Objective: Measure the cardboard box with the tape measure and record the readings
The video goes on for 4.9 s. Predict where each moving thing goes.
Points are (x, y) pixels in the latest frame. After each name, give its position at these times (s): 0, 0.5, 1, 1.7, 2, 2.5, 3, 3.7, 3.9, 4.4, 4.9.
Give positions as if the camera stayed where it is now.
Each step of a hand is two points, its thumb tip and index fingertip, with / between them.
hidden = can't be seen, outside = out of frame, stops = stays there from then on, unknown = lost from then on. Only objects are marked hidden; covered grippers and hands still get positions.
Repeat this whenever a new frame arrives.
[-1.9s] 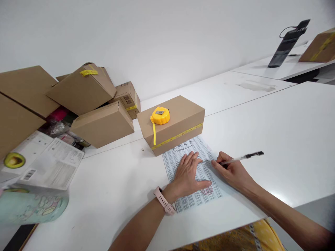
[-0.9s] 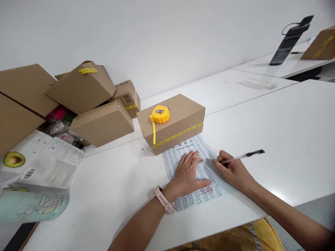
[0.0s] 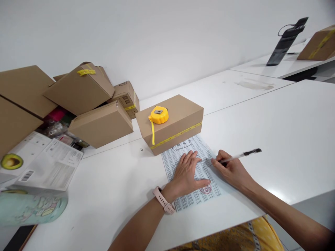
yellow tape measure: (159, 115) (159, 115) (159, 115) (159, 115) (159, 115) (161, 115) (177, 122) (121, 130) (120, 133) (127, 130) (127, 130)
black and clear pen: (239, 156) (240, 155) (241, 154) (240, 155) (248, 156) (228, 165) stops
right hand: (211, 160)/(220, 166) (211, 159)/(221, 165) (212, 160)/(221, 165) (213, 160)/(222, 165) (216, 154)/(224, 161) (239, 156)/(225, 143) (222, 120)/(205, 129) (195, 84)/(199, 91) (191, 95)/(194, 102) (183, 101)/(187, 107) (183, 100)/(189, 108)

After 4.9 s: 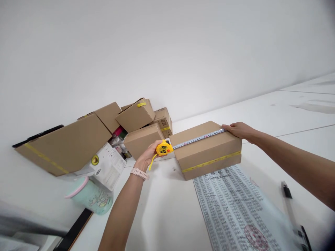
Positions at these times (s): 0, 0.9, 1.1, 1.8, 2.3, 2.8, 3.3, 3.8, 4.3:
yellow tape measure: (164, 148) (172, 171) (169, 173) (212, 224) (241, 225) (258, 233) outside (171, 193) (236, 236)
cardboard box with yellow tape stripe: (206, 149) (206, 149) (213, 155) (239, 172) (230, 181) (230, 181) (230, 181) (232, 173) (224, 155)
left hand: (163, 141)/(166, 142) (170, 166)/(173, 164) (170, 168)/(174, 167) (213, 220)/(217, 204) (244, 214)/(247, 215) (280, 235)/(273, 228) outside/(216, 208) (174, 193)/(172, 177) outside/(228, 206)
right hand: (221, 125)/(227, 133) (243, 128)/(232, 136) (253, 141)/(240, 144) (247, 136)/(241, 135) (216, 131)/(209, 130) (209, 139)/(209, 144) (237, 114)/(227, 116) (255, 145)/(246, 142) (235, 124)/(227, 124)

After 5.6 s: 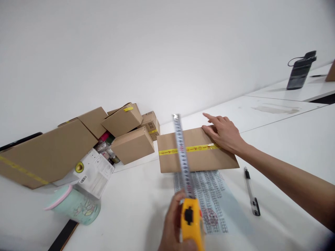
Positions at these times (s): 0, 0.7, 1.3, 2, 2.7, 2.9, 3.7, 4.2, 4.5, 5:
yellow tape measure: (192, 223) (164, 179) (201, 235) (172, 143) (186, 141) (192, 138) stops
cardboard box with yellow tape stripe: (197, 150) (192, 152) (207, 146) stops
black and clear pen: (251, 192) (251, 192) (251, 192) (251, 192) (261, 186) (282, 193) (268, 165) (260, 165) (256, 164) (256, 165)
left hand: (193, 239)/(186, 192) (167, 180)/(163, 169) outside/(206, 218) (179, 151)/(173, 133) (199, 155)/(191, 135) (207, 153)/(197, 133) (265, 244)/(246, 199) (267, 248)/(251, 204) unknown
right hand: (205, 125)/(204, 114) (216, 151)/(217, 142) (256, 167)/(250, 154) (244, 179)/(249, 176) (270, 189)/(259, 187) (285, 199)/(274, 201) (244, 175)/(245, 177) (245, 178)/(255, 185) stops

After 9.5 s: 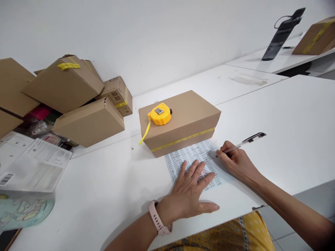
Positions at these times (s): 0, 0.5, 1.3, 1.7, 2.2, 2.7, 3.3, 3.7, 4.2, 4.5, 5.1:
yellow tape measure: (161, 114) (161, 114) (158, 112) (169, 120) (151, 128) (117, 129) (131, 126) (169, 199) (198, 152) (202, 156) (204, 151)
black and clear pen: (241, 144) (242, 145) (218, 156) stops
right hand: (216, 151)/(224, 157) (217, 150)/(225, 155) (237, 147)/(229, 139) (245, 140)/(235, 134) (208, 92)/(209, 106) (199, 96)/(202, 102) (197, 97)/(201, 106) (186, 85)/(192, 98) (178, 88)/(174, 93) (170, 95)/(169, 99) (168, 96)/(171, 103)

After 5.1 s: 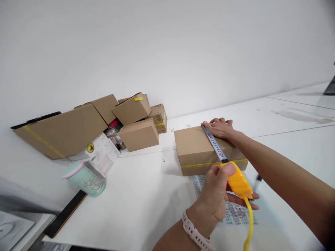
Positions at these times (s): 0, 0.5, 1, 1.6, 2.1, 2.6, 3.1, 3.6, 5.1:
yellow tape measure: (238, 181) (189, 183) (170, 151) (220, 233) (220, 234) (214, 230) (212, 229) (212, 226) (172, 177)
cardboard box with yellow tape stripe: (209, 150) (209, 150) (213, 148) (217, 146) (218, 145) (218, 146) (219, 146) (219, 146) (203, 152)
left hand: (236, 165)/(235, 170) (198, 185)/(186, 167) (172, 146)/(172, 143) (230, 242)/(219, 212) (226, 239)/(219, 212) (207, 219)/(214, 209) (202, 215)/(212, 209) (202, 213)/(213, 208) (178, 176)/(171, 165)
right hand: (204, 123)/(205, 128) (253, 119)/(244, 119) unknown

